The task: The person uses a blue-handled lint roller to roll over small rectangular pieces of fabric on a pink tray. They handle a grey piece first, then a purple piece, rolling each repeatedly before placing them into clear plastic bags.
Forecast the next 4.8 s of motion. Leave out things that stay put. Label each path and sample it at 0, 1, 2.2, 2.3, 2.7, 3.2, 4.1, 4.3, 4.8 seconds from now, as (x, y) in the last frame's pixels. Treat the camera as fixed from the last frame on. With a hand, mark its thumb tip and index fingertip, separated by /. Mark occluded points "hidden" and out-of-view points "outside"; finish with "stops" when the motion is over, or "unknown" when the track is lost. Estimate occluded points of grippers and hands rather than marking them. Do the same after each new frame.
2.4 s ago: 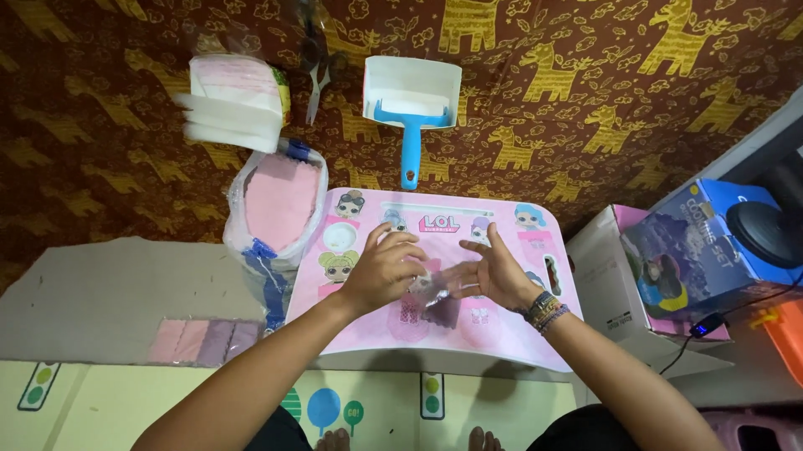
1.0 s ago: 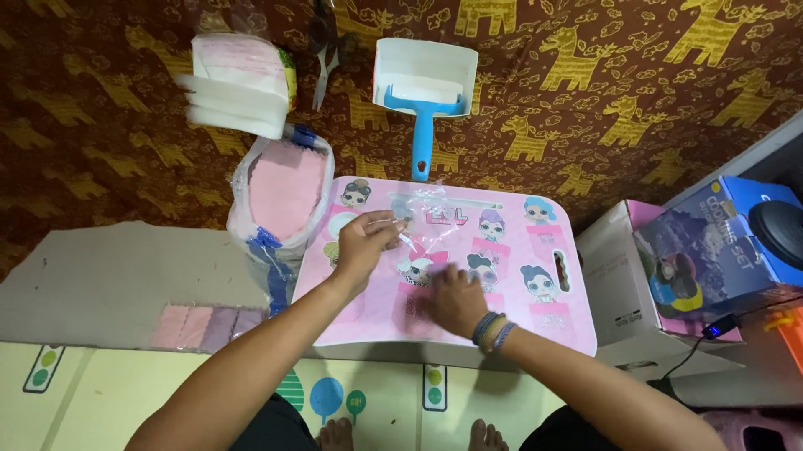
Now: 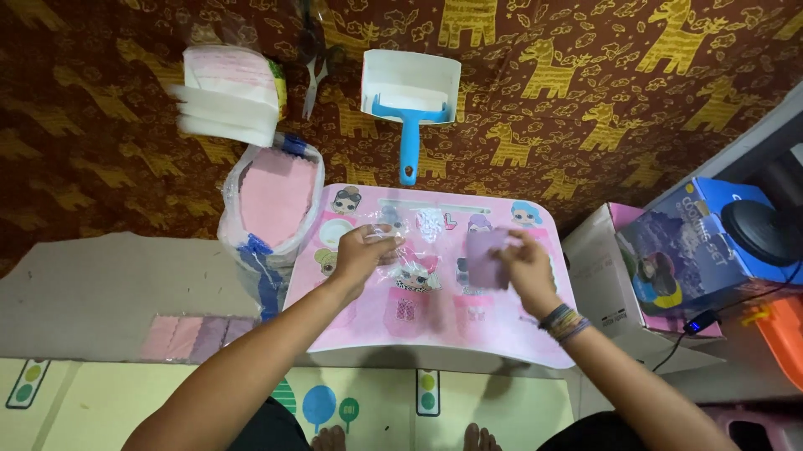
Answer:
purple fabric piece: (486, 259) (465, 247) (457, 256) (456, 256) (453, 257) (450, 255) (437, 258) stops
clear plastic bag: (409, 241) (419, 255) (422, 259) (421, 259) (418, 264) (422, 260) (433, 259) stops
left hand: (400, 240)/(389, 230) (417, 248)/(408, 233) (419, 251)/(428, 239) (423, 254)/(432, 244) (424, 263)/(426, 255) (422, 256)/(427, 246) (439, 253)/(436, 243) (434, 255)/(434, 242) (432, 259)/(431, 246)
right hand: (493, 254)/(500, 233) (467, 246)/(480, 220) (470, 255)/(469, 225) (466, 254)/(466, 221) (464, 253)/(467, 223) (460, 255)/(466, 224) (450, 257)/(454, 230) (465, 228)/(456, 225) (459, 249)/(474, 217)

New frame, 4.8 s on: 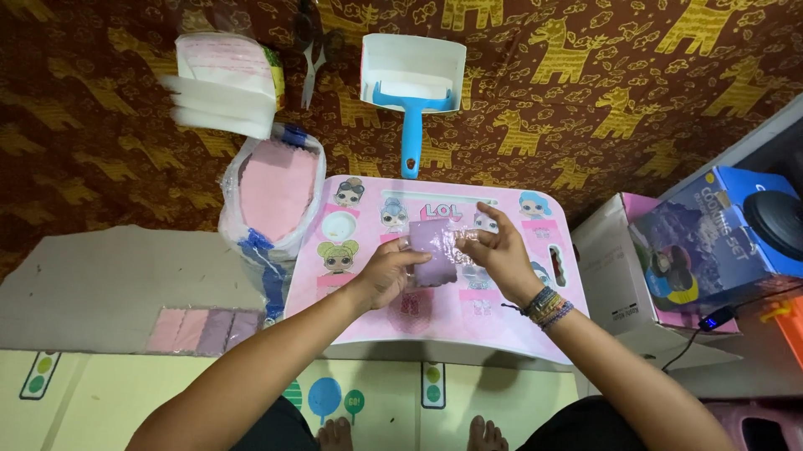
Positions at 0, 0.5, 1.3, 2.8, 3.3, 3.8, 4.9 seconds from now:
purple fabric piece: (433, 253) (429, 253) (429, 256) (418, 236) (419, 234) (440, 262) (437, 257)
clear plastic bag: (439, 252) (438, 252) (433, 256) (421, 236) (422, 234) (440, 260) (437, 254)
left hand: (434, 256)/(433, 242) (434, 256)/(434, 242) (439, 261)/(440, 247) (422, 233)/(421, 224) (425, 233)/(422, 224) (436, 263)/(436, 243) (420, 239)/(422, 231)
right hand: (462, 245)/(478, 211) (450, 255)/(456, 244) (451, 257)/(449, 245) (485, 241)/(487, 251) (454, 242)/(452, 238) (457, 255)/(455, 249) (464, 245)/(459, 232)

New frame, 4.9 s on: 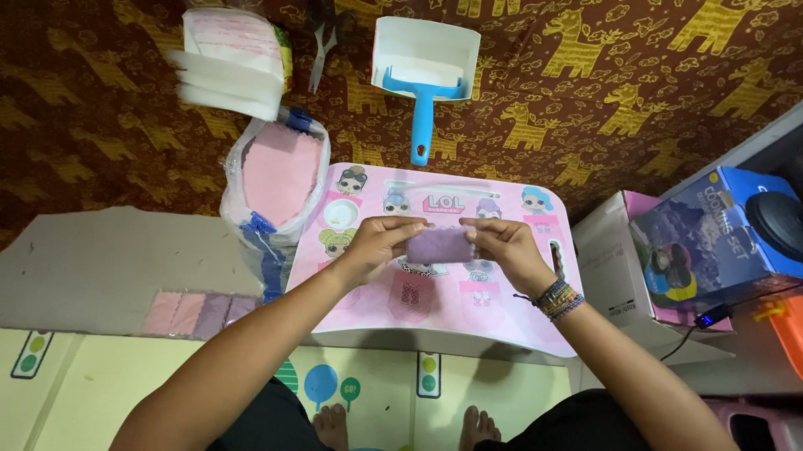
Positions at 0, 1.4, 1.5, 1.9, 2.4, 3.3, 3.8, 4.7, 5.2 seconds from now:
left hand: (423, 227)/(426, 220) (426, 236)/(430, 224) (425, 234)/(429, 222) (417, 233)/(426, 220) (417, 231)/(423, 219) (418, 235)/(416, 221) (420, 245)/(419, 222) (413, 243)/(412, 221) (414, 240)/(429, 229)
right hand: (468, 234)/(463, 222) (469, 235)/(460, 222) (468, 237)/(458, 223) (476, 234)/(459, 221) (482, 232)/(463, 215) (467, 240)/(470, 236) (470, 244)/(476, 224) (467, 252)/(466, 229) (501, 204)/(474, 227)

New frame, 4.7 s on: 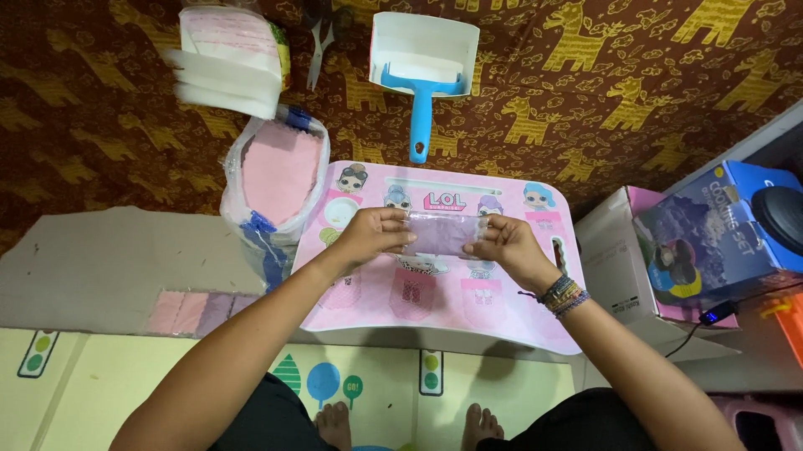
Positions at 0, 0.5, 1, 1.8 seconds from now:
left hand: (413, 241)/(412, 218) (414, 237)/(429, 226) (410, 241)/(407, 196) (416, 236)/(416, 219)
right hand: (467, 249)/(466, 226) (501, 201)/(475, 223) (475, 234)/(488, 200) (468, 233)/(477, 202)

